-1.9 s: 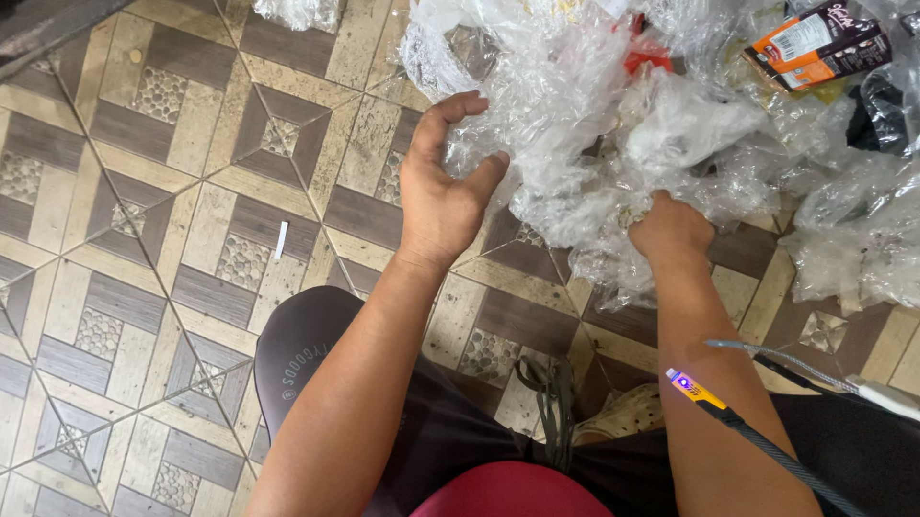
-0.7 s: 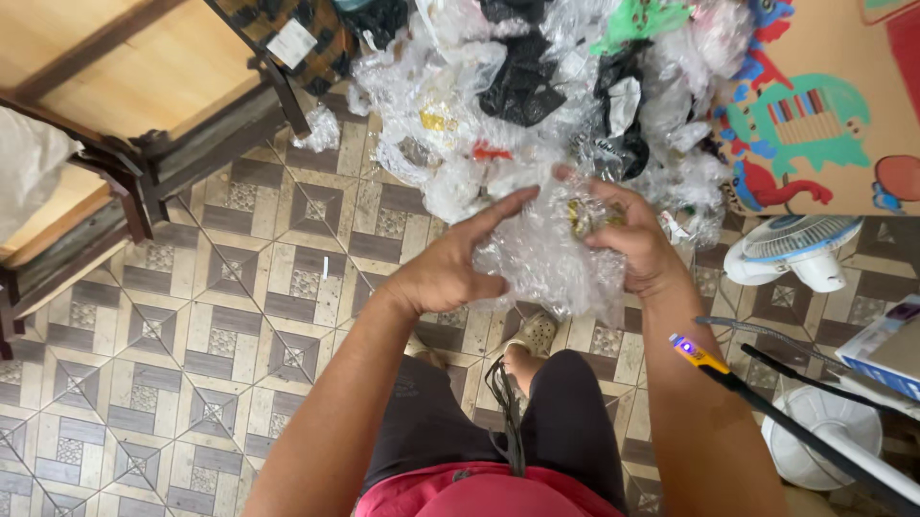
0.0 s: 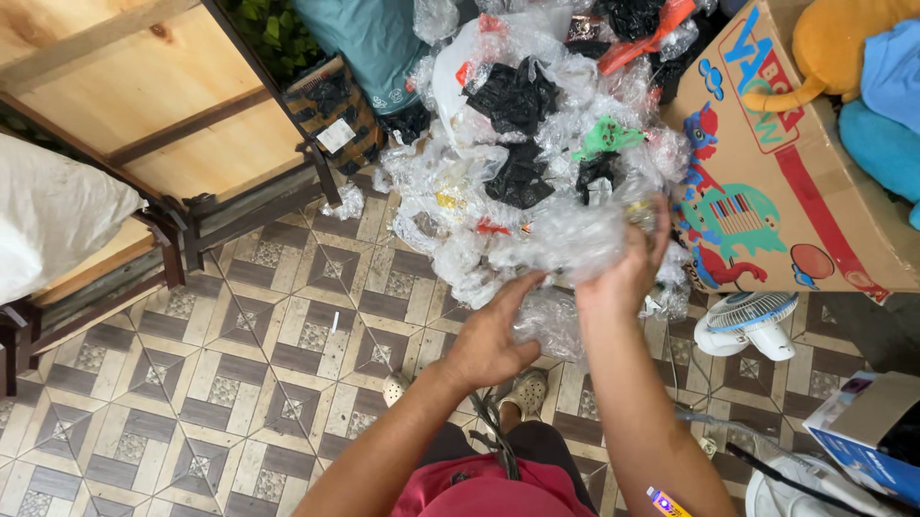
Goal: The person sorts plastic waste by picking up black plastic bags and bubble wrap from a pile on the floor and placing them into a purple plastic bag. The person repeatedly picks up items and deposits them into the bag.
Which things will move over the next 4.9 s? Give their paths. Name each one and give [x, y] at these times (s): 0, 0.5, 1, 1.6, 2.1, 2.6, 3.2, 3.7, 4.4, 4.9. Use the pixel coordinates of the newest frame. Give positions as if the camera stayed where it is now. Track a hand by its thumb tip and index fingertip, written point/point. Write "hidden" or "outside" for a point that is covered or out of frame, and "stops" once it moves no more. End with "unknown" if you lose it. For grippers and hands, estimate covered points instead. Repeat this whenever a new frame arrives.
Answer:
clear plastic wrapper with gold print: [589, 234] [478, 304] [394, 297] [366, 217] [327, 167] [153, 157] outside outside outside outside
small crumpled clear plastic wad: [549, 319] [453, 322] [329, 300] [141, 277] [133, 263] outside outside outside outside outside
left hand: [532, 339]/[532, 269] [460, 342]/[456, 269] [335, 306]/[336, 272] [188, 277]/[115, 234] [167, 258]/[102, 228] outside outside outside outside outside
right hand: [616, 231]/[647, 203] [446, 329]/[440, 268] [380, 315]/[383, 277] [365, 224]/[352, 152] [327, 178]/[291, 107] [167, 172]/[115, 87] outside outside outside outside

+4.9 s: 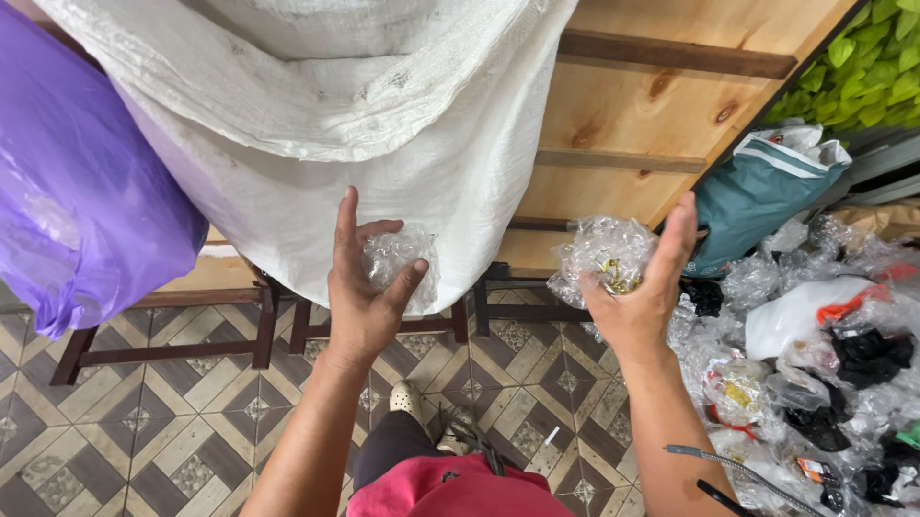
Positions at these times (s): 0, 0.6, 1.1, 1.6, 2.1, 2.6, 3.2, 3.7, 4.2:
clear plastic wrapper with gold print: [604, 261] [487, 281] [372, 311] [250, 298] [198, 261] [206, 265] [53, 111] hidden hidden
small crumpled clear plastic wad: [400, 263] [282, 287] [94, 264] [89, 272] [28, 173] outside outside hidden hidden
purple plastic bag: [86, 194] [86, 194] [86, 194] [86, 194] [180, 175] [160, 189] [119, 174] [105, 161] [22, 155]
left hand: [427, 267]/[361, 204] [314, 287]/[288, 238] [122, 244]/[5, 188] [146, 287]/[140, 213] [33, 162]/[34, 141] [90, 192]/[66, 129] outside outside outside
right hand: [591, 269]/[680, 218] [480, 286]/[509, 223] [365, 316]/[370, 244] [289, 293]/[198, 228] [226, 254]/[192, 227] [229, 280]/[204, 230] outside/[108, 71] [26, 208]/[4, 173] [52, 218]/[27, 172]

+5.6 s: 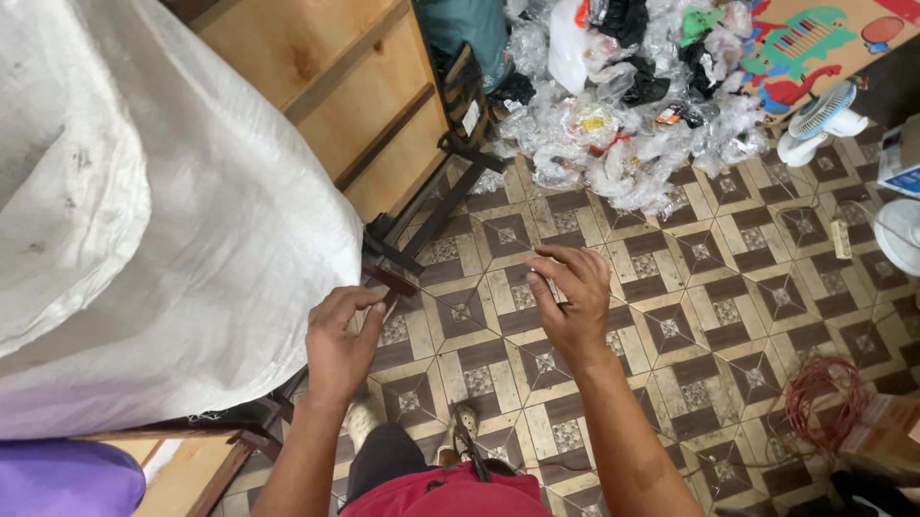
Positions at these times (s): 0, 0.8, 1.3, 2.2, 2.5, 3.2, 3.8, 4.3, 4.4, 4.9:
left hand: [380, 305]/[374, 298] [499, 151]/[498, 128] [583, 79]/[583, 72] outside outside outside [706, 25]/[709, 19] [636, 98]/[633, 87] [628, 105]/[625, 95] [618, 119]/[614, 109]
right hand: [527, 274]/[533, 253] [628, 173]/[650, 149] [713, 121]/[733, 95] [862, 6]/outside outside outside [770, 18]/[772, 12] [678, 96]/[680, 86] [663, 108]/[665, 97] [618, 163]/[602, 148]

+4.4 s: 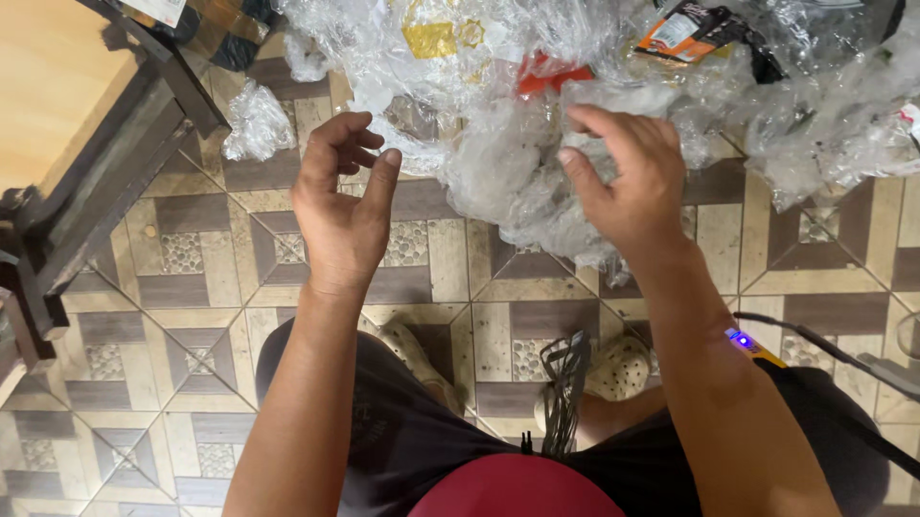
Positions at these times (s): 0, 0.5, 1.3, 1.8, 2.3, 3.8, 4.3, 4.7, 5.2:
crumpled whitish plastic film: [506, 158] [506, 158] [542, 106] [436, 89] [443, 117] hidden hidden hidden hidden
crumpled clear bubble wrap: [582, 230] [582, 230] [582, 230] [599, 209] [608, 210] hidden hidden hidden hidden
left hand: [394, 154]/[365, 120] [421, 161]/[400, 127] [468, 147]/[434, 55] [432, 84]/[407, 40] [447, 121]/[425, 80] unknown
right hand: [565, 153]/[575, 113] [501, 216]/[460, 177] [577, 117]/[586, 63] [529, 239]/[538, 187] [579, 208]/[569, 155] unknown

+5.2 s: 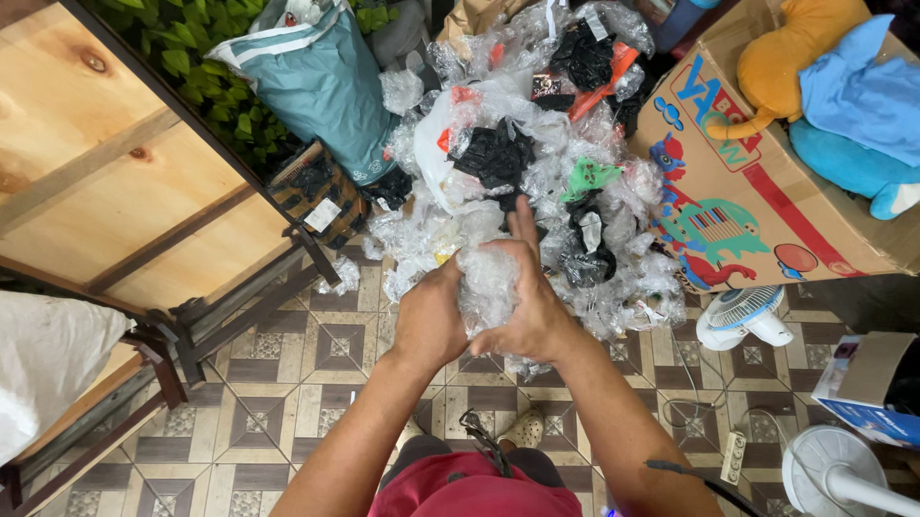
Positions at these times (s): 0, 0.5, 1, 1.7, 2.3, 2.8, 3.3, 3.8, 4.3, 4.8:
crumpled whitish plastic film: [484, 284] [479, 261] [342, 269] [278, 326] [206, 387] outside outside outside outside outside
crumpled clear bubble wrap: [496, 294] [531, 283] [516, 251] [451, 225] [366, 244] [169, 353] [54, 347] outside outside outside
left hand: [485, 305]/[473, 252] [496, 291]/[488, 226] [353, 291]/[284, 235] [296, 337]/[224, 299] [234, 389]/[158, 366] [7, 498]/outside outside outside outside outside
right hand: [496, 297]/[508, 249] [517, 300]/[520, 264] [495, 264]/[567, 189] [450, 245]/[457, 180] [382, 251]/[355, 187] [220, 344]/[175, 291] [115, 349]/[122, 254] [27, 299]/outside outside outside

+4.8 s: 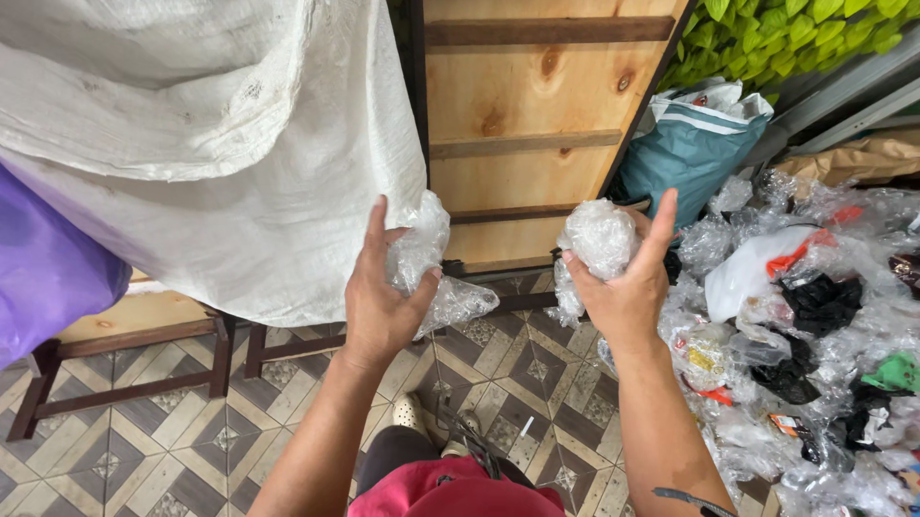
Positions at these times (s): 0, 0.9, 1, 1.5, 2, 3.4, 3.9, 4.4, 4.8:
purple plastic bag: [50, 266] [50, 266] [50, 266] [50, 266] [50, 266] outside outside outside outside
crumpled whitish plastic film: [423, 256] [176, 282] [154, 275] [74, 288] outside outside hidden hidden hidden
crumpled clear bubble wrap: [598, 241] [358, 268] [338, 263] [276, 271] [85, 305] outside outside outside outside
left hand: [433, 276]/[377, 206] [194, 292]/[119, 214] [166, 295]/[103, 219] [95, 310]/[60, 259] outside outside outside outside outside
right hand: [572, 252]/[673, 191] [342, 282]/[362, 220] [317, 281]/[353, 216] [263, 288]/[274, 220] [119, 324]/[32, 236] outside outside outside outside

